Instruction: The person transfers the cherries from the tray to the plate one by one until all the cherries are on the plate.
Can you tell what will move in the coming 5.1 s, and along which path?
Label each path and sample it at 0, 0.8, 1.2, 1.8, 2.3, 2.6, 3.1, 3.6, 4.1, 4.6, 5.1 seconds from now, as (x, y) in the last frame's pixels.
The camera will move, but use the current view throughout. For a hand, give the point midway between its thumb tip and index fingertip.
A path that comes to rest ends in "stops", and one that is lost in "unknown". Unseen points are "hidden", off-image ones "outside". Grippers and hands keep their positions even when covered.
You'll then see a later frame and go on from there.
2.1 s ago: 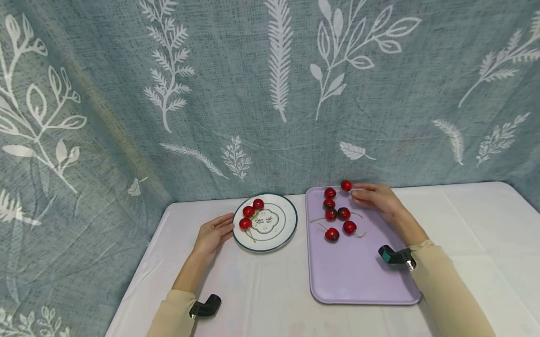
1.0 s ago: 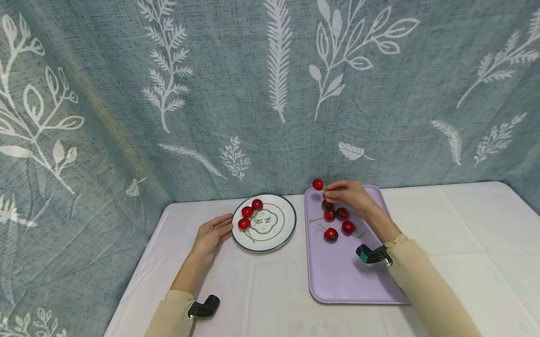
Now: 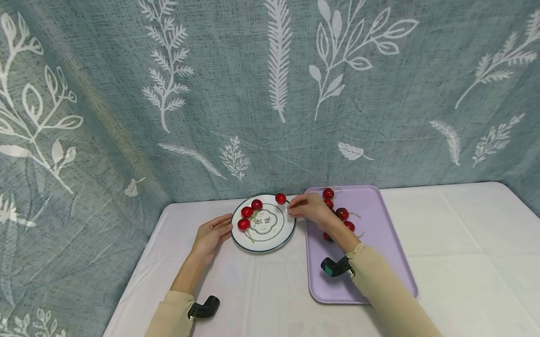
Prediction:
red cherry: (281, 198) (268, 205) (268, 201) (267, 204) stops
right hand: (277, 208) (262, 214) (261, 211) (260, 207) (265, 201) (273, 195) (292, 189) (313, 187) (327, 196) (337, 208) (338, 211)

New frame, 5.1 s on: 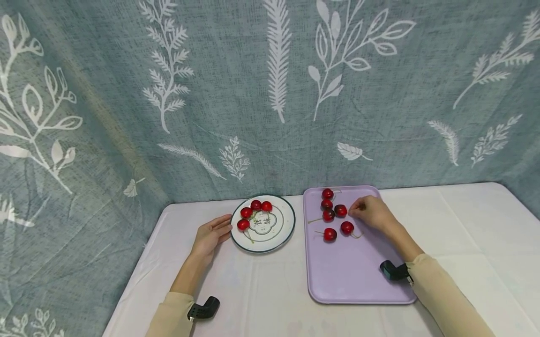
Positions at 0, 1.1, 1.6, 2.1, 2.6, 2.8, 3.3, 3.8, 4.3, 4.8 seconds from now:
red cherry: (340, 211) (337, 207) (331, 202) (309, 201) (289, 208) (281, 212) (266, 218) (261, 215) stops
right hand: (337, 211) (336, 202) (331, 198) (314, 200) (292, 208) (283, 211) (266, 219) (256, 218) (256, 216) (259, 210)

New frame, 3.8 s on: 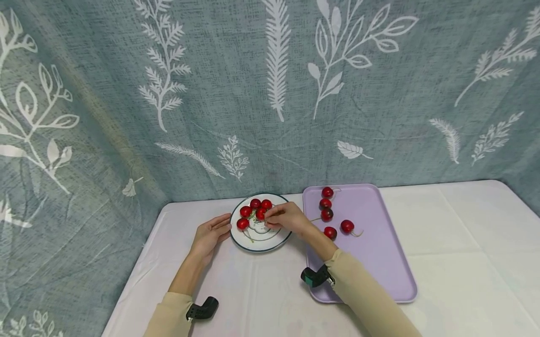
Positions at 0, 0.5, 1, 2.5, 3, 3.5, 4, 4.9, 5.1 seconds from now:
red cherry: (327, 192) (327, 192) (327, 192) (327, 192) (327, 192) (328, 189) (331, 186) (309, 193) (302, 196)
right hand: (255, 217) (256, 216) (258, 209) (326, 184) (326, 187) (325, 187) (328, 182) (308, 188) (301, 190)

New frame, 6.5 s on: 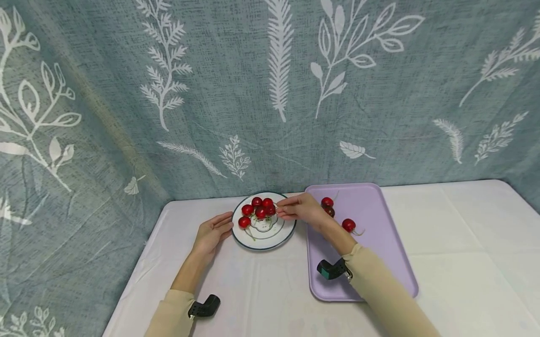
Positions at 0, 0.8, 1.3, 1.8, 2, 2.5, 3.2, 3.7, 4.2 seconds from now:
red cherry: (270, 210) (260, 224) stops
right hand: (269, 205) (259, 216) (260, 217) (261, 215) (266, 206) (275, 202) (313, 184) (324, 187) (325, 189)

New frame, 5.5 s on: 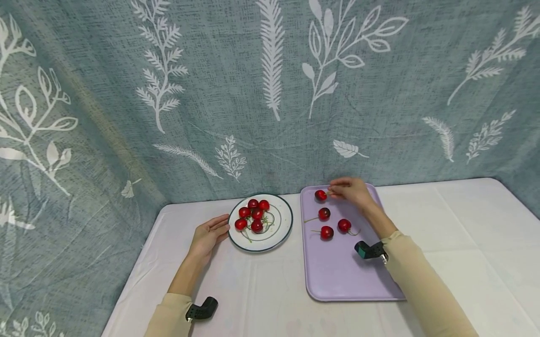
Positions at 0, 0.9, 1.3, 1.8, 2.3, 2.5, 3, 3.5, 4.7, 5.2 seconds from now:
red cherry: (321, 196) (296, 199) (288, 202) (275, 211) (267, 213) stops
right hand: (318, 185) (294, 188) (286, 191) (275, 200) (270, 204) (272, 203) (285, 188) (299, 187) (340, 205) (343, 217)

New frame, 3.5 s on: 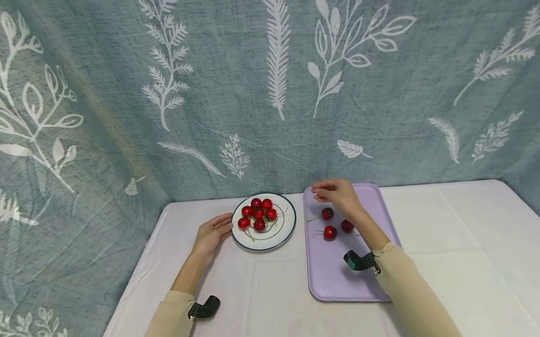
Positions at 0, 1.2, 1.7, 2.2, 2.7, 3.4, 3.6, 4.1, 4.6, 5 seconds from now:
red cherry: (348, 226) (348, 226) (348, 226) (348, 226) (347, 226) (347, 226) (350, 225) (370, 223) (353, 230) (335, 236)
right hand: (303, 187) (343, 207) (346, 219) (347, 235) (349, 239) (343, 243) (342, 242) (359, 229) (348, 220) (332, 226)

